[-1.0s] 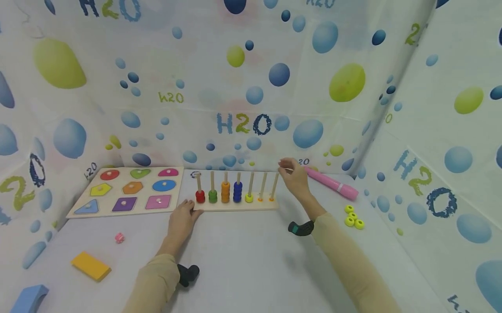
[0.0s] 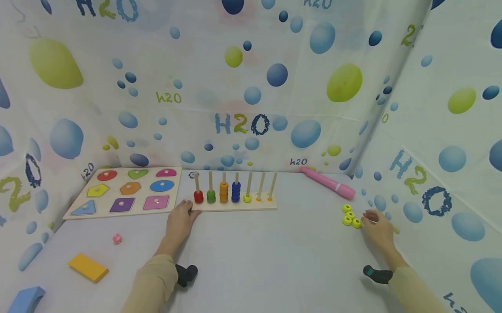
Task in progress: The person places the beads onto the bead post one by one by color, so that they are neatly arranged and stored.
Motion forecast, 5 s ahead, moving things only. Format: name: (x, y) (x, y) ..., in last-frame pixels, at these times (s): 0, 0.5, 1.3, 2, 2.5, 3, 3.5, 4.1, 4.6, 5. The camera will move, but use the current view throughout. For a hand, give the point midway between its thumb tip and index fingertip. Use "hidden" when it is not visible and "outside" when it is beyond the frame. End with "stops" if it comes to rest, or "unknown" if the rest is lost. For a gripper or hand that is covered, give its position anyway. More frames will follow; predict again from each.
yellow bead: (357, 223) (357, 222) (348, 205) (288, 166) (251, 170) (248, 193) stops
right hand: (358, 214) (353, 221) (342, 203) (282, 165) (247, 169) (245, 167) (266, 165) (316, 191) (353, 210) (355, 215)

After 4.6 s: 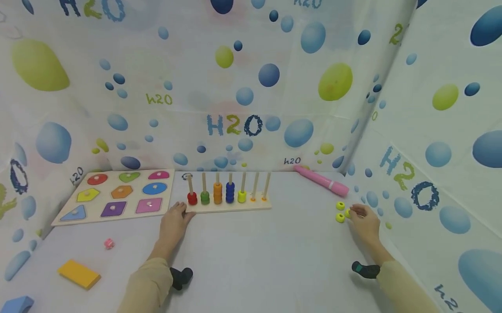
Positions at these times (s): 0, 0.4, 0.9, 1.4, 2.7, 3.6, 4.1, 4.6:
yellow bead: (347, 213) (350, 213) (349, 211) (320, 187) (245, 170) (242, 191) stops
right hand: (346, 208) (349, 212) (343, 208) (316, 185) (238, 168) (266, 165) (303, 188) (337, 204)

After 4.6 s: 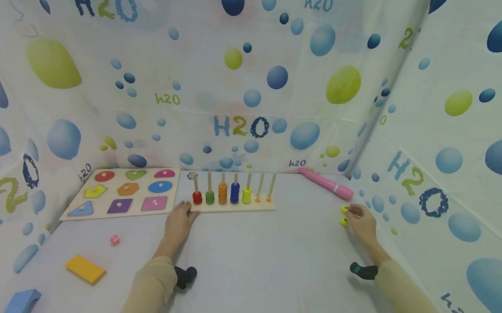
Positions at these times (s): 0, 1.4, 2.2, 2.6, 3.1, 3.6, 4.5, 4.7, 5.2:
yellow bead: (344, 222) (325, 198) (261, 171) (250, 171) (251, 171) (248, 188) stops
right hand: (343, 208) (319, 196) (255, 169) (244, 169) (244, 169) (249, 165) (322, 185) (336, 192) (340, 203)

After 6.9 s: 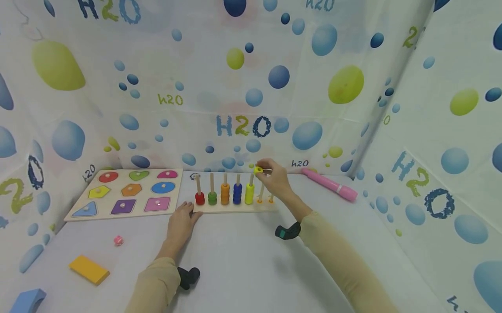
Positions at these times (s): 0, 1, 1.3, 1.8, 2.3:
yellow bead: (258, 170) (252, 174) (251, 182) stops
right hand: (251, 168) (249, 167) (251, 165) (275, 168) (298, 193)

